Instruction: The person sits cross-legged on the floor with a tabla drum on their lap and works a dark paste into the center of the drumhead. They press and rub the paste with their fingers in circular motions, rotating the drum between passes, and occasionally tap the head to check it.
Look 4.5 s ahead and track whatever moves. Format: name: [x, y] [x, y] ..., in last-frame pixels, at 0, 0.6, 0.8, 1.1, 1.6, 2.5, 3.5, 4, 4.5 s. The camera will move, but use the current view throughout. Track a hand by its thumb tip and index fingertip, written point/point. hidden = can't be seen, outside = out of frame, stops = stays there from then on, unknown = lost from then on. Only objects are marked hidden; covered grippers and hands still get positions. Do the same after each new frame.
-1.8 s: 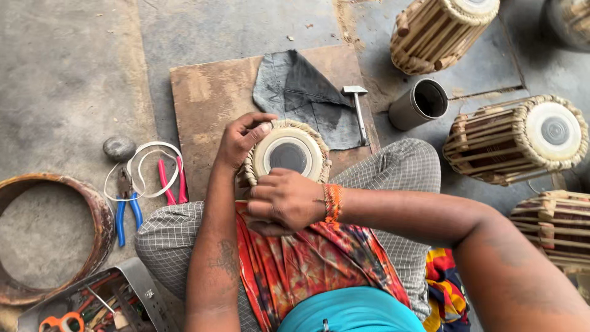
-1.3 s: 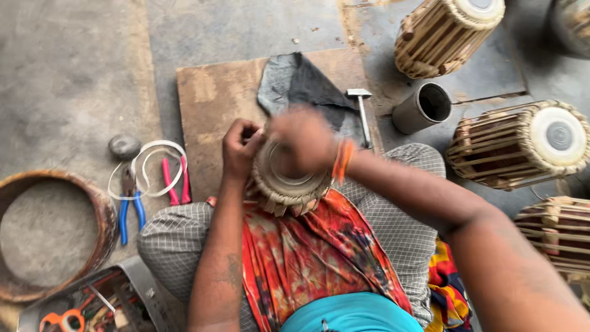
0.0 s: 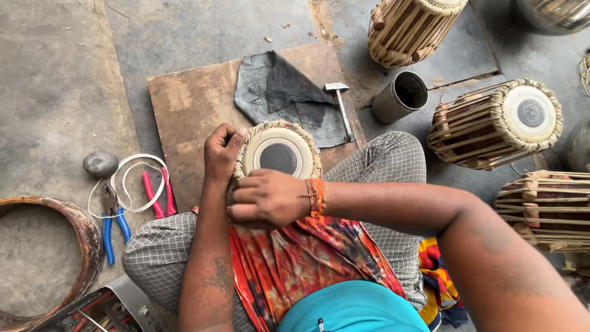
small tabla drum with braided rim: [277, 162] [277, 162] [275, 174] [274, 173] [277, 164] [279, 164] [274, 166] [264, 166] [267, 166]
left hand: [242, 132]/[236, 144] [241, 131]/[236, 141] [239, 131]/[244, 123] [240, 129]/[249, 121] [240, 131]/[250, 131] [239, 137]/[247, 130] [266, 158]/[254, 146] [264, 137]/[263, 139] [252, 124]/[247, 122]
right hand: [250, 182]/[246, 176] [254, 197]/[241, 189] [246, 170]/[236, 159] [243, 173]/[233, 160] [237, 197]/[241, 179] [244, 189]/[245, 171] [264, 279]/[247, 264] unknown

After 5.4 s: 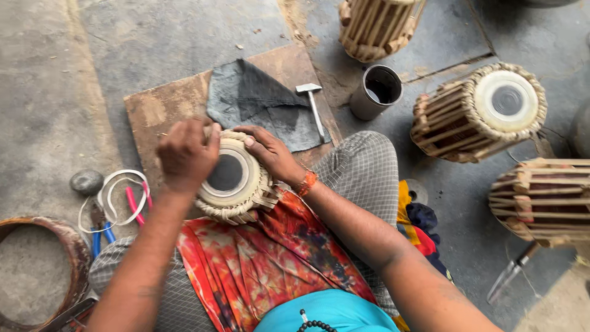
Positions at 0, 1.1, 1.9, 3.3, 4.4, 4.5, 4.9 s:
left hand: [231, 141]/[224, 143] [238, 141]/[231, 148] [235, 137]/[224, 139] [251, 158]/[245, 160] [238, 146]/[235, 142] [252, 166]/[248, 163] [231, 146]/[230, 146]
right hand: [247, 141]/[237, 130] [249, 140]/[239, 129] [250, 140]/[239, 128] [252, 146]/[240, 134] [268, 134]/[254, 125] [285, 127]/[267, 118] [281, 167]/[274, 138]

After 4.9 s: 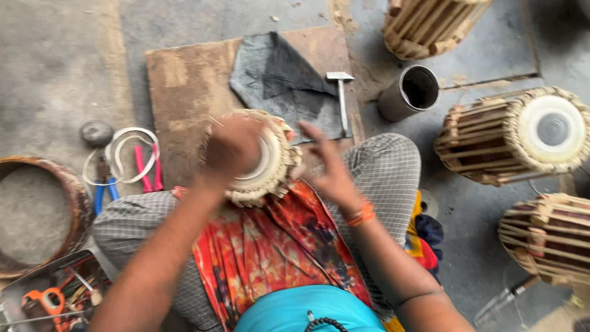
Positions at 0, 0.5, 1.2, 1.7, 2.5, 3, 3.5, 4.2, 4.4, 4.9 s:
small tabla drum with braided rim: [254, 157] [247, 154] [250, 157] [251, 155] [255, 160] [269, 150] [278, 145] [270, 159] [270, 156] [275, 150]
left hand: [255, 121]/[254, 120] [258, 123]/[253, 117] [280, 120]/[271, 110] [300, 137]/[292, 124] [280, 111]/[271, 80] [229, 116]/[224, 115] [260, 108]/[273, 104] [256, 110]/[264, 104] [250, 107]/[259, 105] [252, 114]/[257, 108]
right hand: [303, 152]/[300, 120] [267, 198]/[283, 138] [272, 190]/[290, 132] [275, 189]/[292, 131] [268, 167]/[278, 122] [237, 147]/[247, 134] [239, 172]/[242, 161] [242, 157]/[245, 148] [244, 164]/[244, 153] [230, 186]/[238, 171]

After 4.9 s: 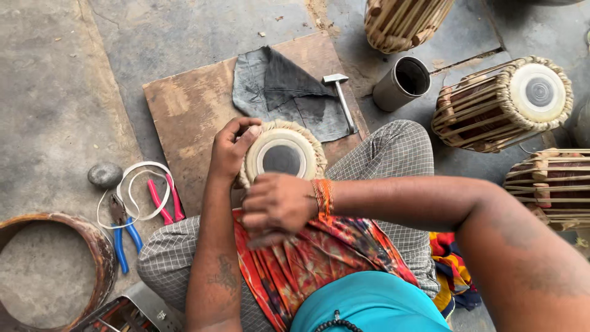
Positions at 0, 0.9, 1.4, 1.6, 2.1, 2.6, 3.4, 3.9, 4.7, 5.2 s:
small tabla drum with braided rim: [282, 161] [281, 161] [281, 164] [281, 168] [284, 158] [281, 158] [275, 169] [279, 174] [277, 161] [280, 165]
left hand: [255, 131]/[258, 124] [248, 125]/[255, 129] [246, 122]/[250, 130] [242, 123]/[237, 137] [259, 132]/[265, 123] [251, 132]/[240, 126] [246, 132]/[250, 119] [247, 129]/[247, 126] [244, 127]/[253, 125] [234, 127]/[235, 141]
right hand: [253, 204]/[258, 188] [246, 171]/[249, 153] [245, 182]/[243, 170] [248, 171]/[245, 159] [262, 220]/[246, 193] [259, 200]/[249, 178] [256, 186]/[255, 176] [246, 191]/[253, 171] [251, 217]/[250, 195] [254, 196]/[246, 178]

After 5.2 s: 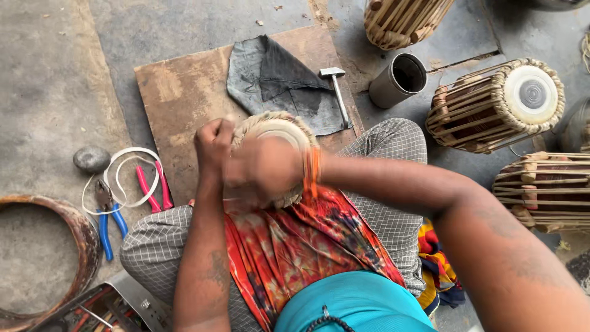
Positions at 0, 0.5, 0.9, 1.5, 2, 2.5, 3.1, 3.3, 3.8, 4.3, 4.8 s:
small tabla drum with braided rim: [273, 157] [269, 163] [268, 159] [268, 154] [276, 170] [286, 179] [278, 178] [283, 166] [283, 166] [280, 169] [279, 173]
left hand: [228, 115]/[228, 130] [205, 126]/[207, 134] outside [166, 200]/[229, 179] [259, 121]/[269, 122] [265, 130]/[273, 125] [266, 126]/[277, 120] [266, 127]/[278, 126] [261, 122]/[277, 126] [249, 114]/[275, 122] [246, 108]/[274, 120]
right hand: [244, 185]/[237, 167] [246, 154]/[236, 137] [238, 165]/[247, 154] [241, 144]/[239, 132] [256, 174]/[249, 158] [267, 189]/[262, 172] [258, 187]/[260, 168] [267, 217]/[266, 197] [270, 217]/[272, 196] [259, 196]/[252, 176] [252, 194]/[257, 171]

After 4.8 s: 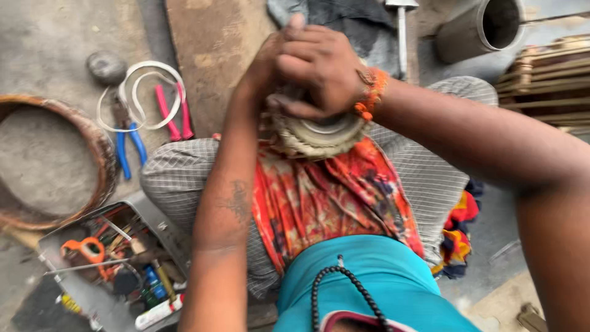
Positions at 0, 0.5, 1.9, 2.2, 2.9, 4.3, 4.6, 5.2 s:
small tabla drum with braided rim: [316, 111] [314, 82] [316, 100] [308, 88] [286, 94] [295, 98] [296, 100] [286, 97]
smooth black polishing stone: hidden hidden [289, 86] [308, 85] hidden hidden hidden hidden
left hand: [294, 21]/[322, 45] [290, 21]/[288, 32] [295, 79]/[270, 28] [311, 72]/[306, 56] [346, 78]/[337, 82] [327, 46]/[320, 43] [347, 61]/[336, 65] [355, 56]/[338, 47]
right hand: [288, 131]/[298, 105] [295, 126]/[308, 108] [287, 65]/[280, 5] [310, 33]/outside [314, 47]/[298, 33] [319, 45]/[303, 33] [327, 44]/[309, 32] [318, 43]/[304, 30]

